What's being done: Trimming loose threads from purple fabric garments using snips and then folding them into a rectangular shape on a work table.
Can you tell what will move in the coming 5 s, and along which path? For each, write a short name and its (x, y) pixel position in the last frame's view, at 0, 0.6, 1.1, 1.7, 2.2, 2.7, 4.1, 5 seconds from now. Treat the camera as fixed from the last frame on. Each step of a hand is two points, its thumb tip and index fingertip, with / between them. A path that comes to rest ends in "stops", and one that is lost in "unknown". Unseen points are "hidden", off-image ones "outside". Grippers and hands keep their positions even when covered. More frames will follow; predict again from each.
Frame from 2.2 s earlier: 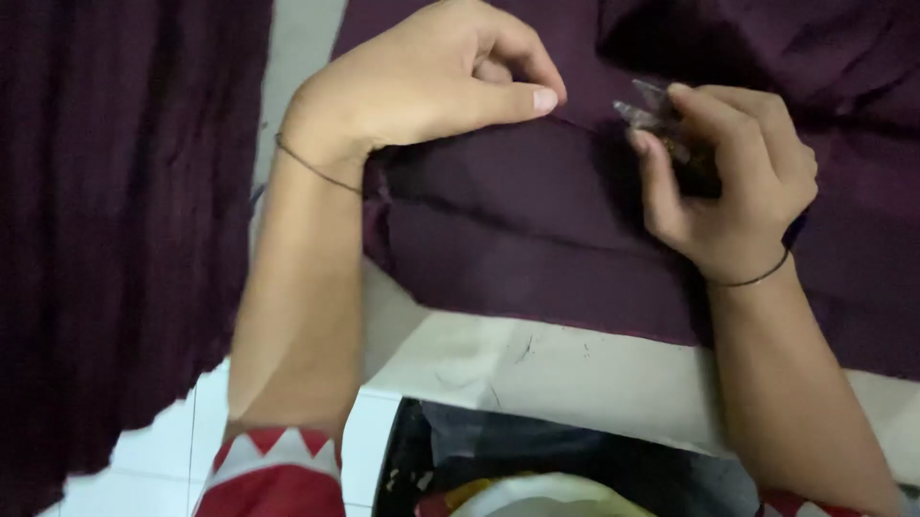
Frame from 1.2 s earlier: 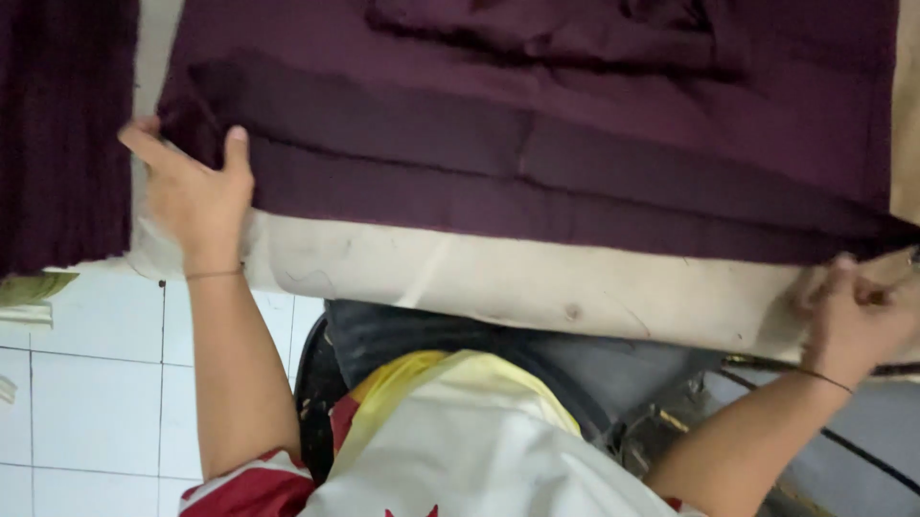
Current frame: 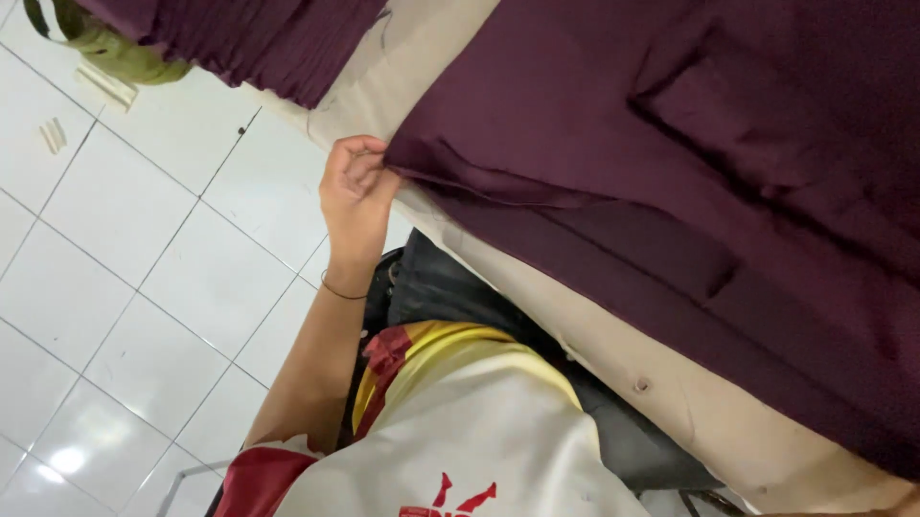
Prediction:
yellow-handled thread snips: hidden (571, 190) (611, 95) (574, 102) (580, 105) (580, 106) (622, 90) (508, 236)
purple fabric garment: (690, 187) (655, 158) (639, 171) (644, 192) (645, 194) (646, 195) (661, 200) (626, 198)
left hand: (400, 162)/(380, 144) (399, 161)/(401, 138) (416, 134)/(418, 128) (413, 136)/(427, 145) (430, 147)/(439, 139) (429, 155)/(441, 142) (452, 174)/(454, 164) (487, 179)/(488, 158)
right hand: (859, 358)/(885, 360) (530, 182)/(535, 181) (577, 80)/(582, 98) (558, 92)/(577, 105) (560, 91)/(580, 109) (563, 92)/(571, 95) (608, 72)/(621, 100) (490, 233)/(507, 224)

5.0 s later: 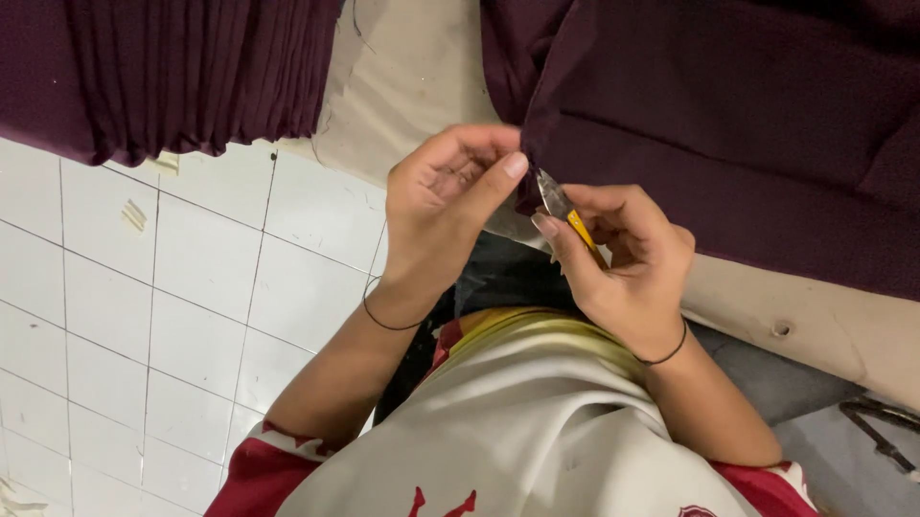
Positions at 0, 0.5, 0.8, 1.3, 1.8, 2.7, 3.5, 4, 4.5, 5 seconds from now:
purple fabric garment: (726, 122) (737, 128) (739, 129) (748, 128) (751, 126) (748, 125) (755, 129) (760, 129) (762, 131) (752, 128)
left hand: (524, 161)/(518, 132) (529, 171)/(485, 137) (532, 174)/(489, 142) (540, 176)/(499, 148) (541, 174)/(536, 131) (543, 175)/(539, 138) (549, 180)/(543, 146) (549, 182)/(544, 147) (549, 185)/(545, 151) (538, 183)/(547, 150)
right hand: (547, 218)/(565, 201) (550, 219)/(574, 198) (550, 220)/(573, 197) (550, 222)/(572, 199) (562, 213)/(583, 198) (550, 222)/(575, 199) (555, 224)/(576, 201) (554, 226)/(577, 202) (559, 225)/(576, 207) (563, 217)/(580, 199)

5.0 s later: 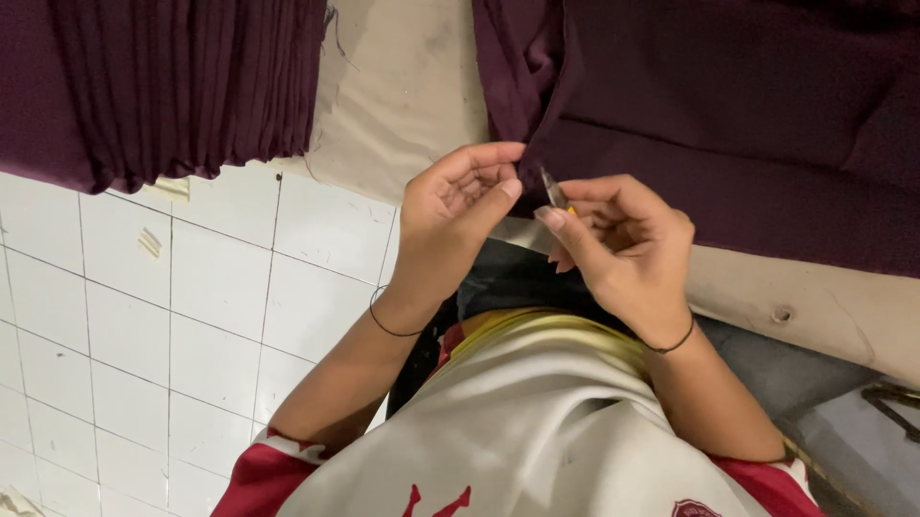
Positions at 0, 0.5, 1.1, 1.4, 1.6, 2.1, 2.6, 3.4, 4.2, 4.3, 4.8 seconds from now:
yellow-handled thread snips: (562, 203) (561, 211) (569, 215) (575, 222) (581, 227) (580, 225) (577, 226) (585, 237) (743, 229) (772, 229) (796, 247)
purple fabric garment: (719, 115) (717, 116) (720, 119) (722, 118) (722, 121) (727, 125) (725, 129) (735, 137) (747, 125) (750, 123) (756, 133)
left hand: (517, 184)/(524, 151) (507, 187)/(515, 174) (521, 175)/(530, 188) (524, 177)/(532, 187) (526, 176)/(534, 183) (537, 181)/(547, 184) (536, 183)/(550, 185) (543, 197)/(554, 191) (536, 196)/(545, 195) (538, 195)/(547, 194) (479, 163)/(478, 162)
right hand: (545, 215)/(560, 197) (537, 221)/(557, 190) (539, 221)/(565, 188) (547, 228)/(574, 199) (551, 232)/(580, 204) (553, 231)/(584, 201) (553, 231)/(580, 206) (558, 241)/(587, 217) (738, 203)/(758, 190) (771, 201)/(791, 191) (804, 218)/(824, 211)

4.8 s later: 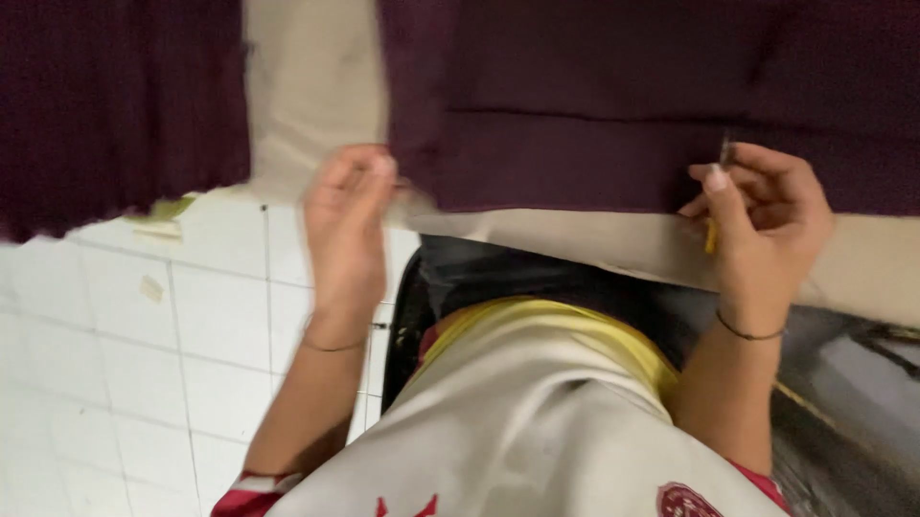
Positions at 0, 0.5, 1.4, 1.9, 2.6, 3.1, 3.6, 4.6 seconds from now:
yellow-handled thread snips: (717, 198) (898, 251) outside outside outside outside outside outside
purple fabric garment: (661, 93) (624, 97) (633, 84) (654, 62) (718, 83) (767, 112) (856, 136) (848, 145)
left hand: (386, 162)/(387, 161) (294, 155)/(301, 162) (292, 181)/(289, 194) unknown
right hand: (717, 169)/(738, 159) (881, 244)/(901, 229) outside outside outside outside outside outside

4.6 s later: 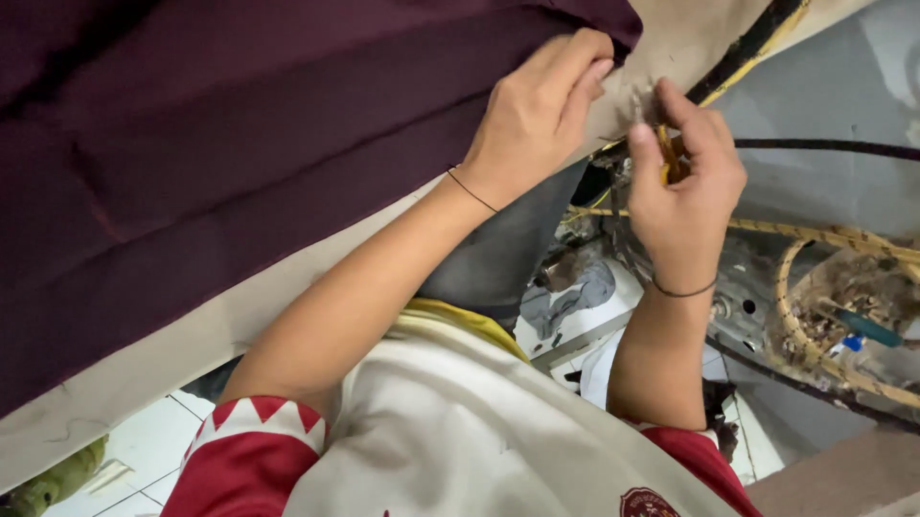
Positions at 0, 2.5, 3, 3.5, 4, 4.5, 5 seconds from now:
yellow-handled thread snips: (661, 141) outside (657, 30) (515, 151) (555, 168) (519, 170) (522, 174)
purple fabric garment: (244, 129) (143, 83) (192, 115) (196, 179) (246, 175) (251, 169) (250, 177)
right hand: (644, 125)/(665, 83) outside (577, 15)/(637, 78) (507, 161)/(492, 118) (529, 162)/(534, 156) (487, 183)/(514, 169) (490, 178)/(514, 173)

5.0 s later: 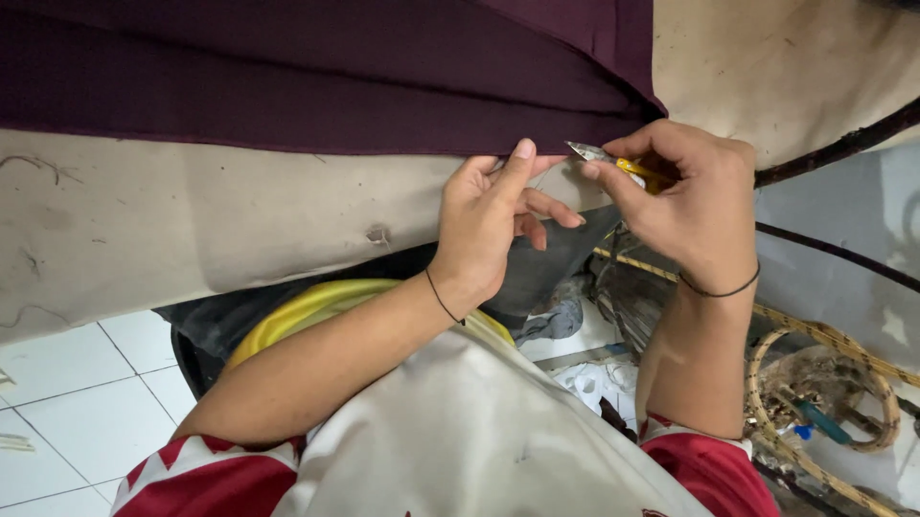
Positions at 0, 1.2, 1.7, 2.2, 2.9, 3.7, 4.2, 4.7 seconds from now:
yellow-handled thread snips: (621, 164) (626, 147) (647, 227) (613, 146) (597, 154) (567, 150) (563, 157) (776, 107)
purple fabric garment: (338, 72) (320, 81) (328, 89) (330, 89) (338, 94) (331, 95) (317, 97) (303, 90)
left hand: (530, 140)/(535, 174) (535, 150)/(552, 164) (534, 142)/(547, 170) (533, 150)/(539, 176) (532, 154)/(532, 181) (506, 157)/(515, 184) (508, 159)/(518, 186) (549, 249)/(507, 287)
right hand: (586, 158)/(611, 161) (580, 141)/(590, 150) (612, 236)/(607, 213) (576, 158)/(599, 126) (562, 158)/(582, 147) (531, 167)/(551, 138) (528, 172)/(549, 147) (730, 84)/(736, 79)

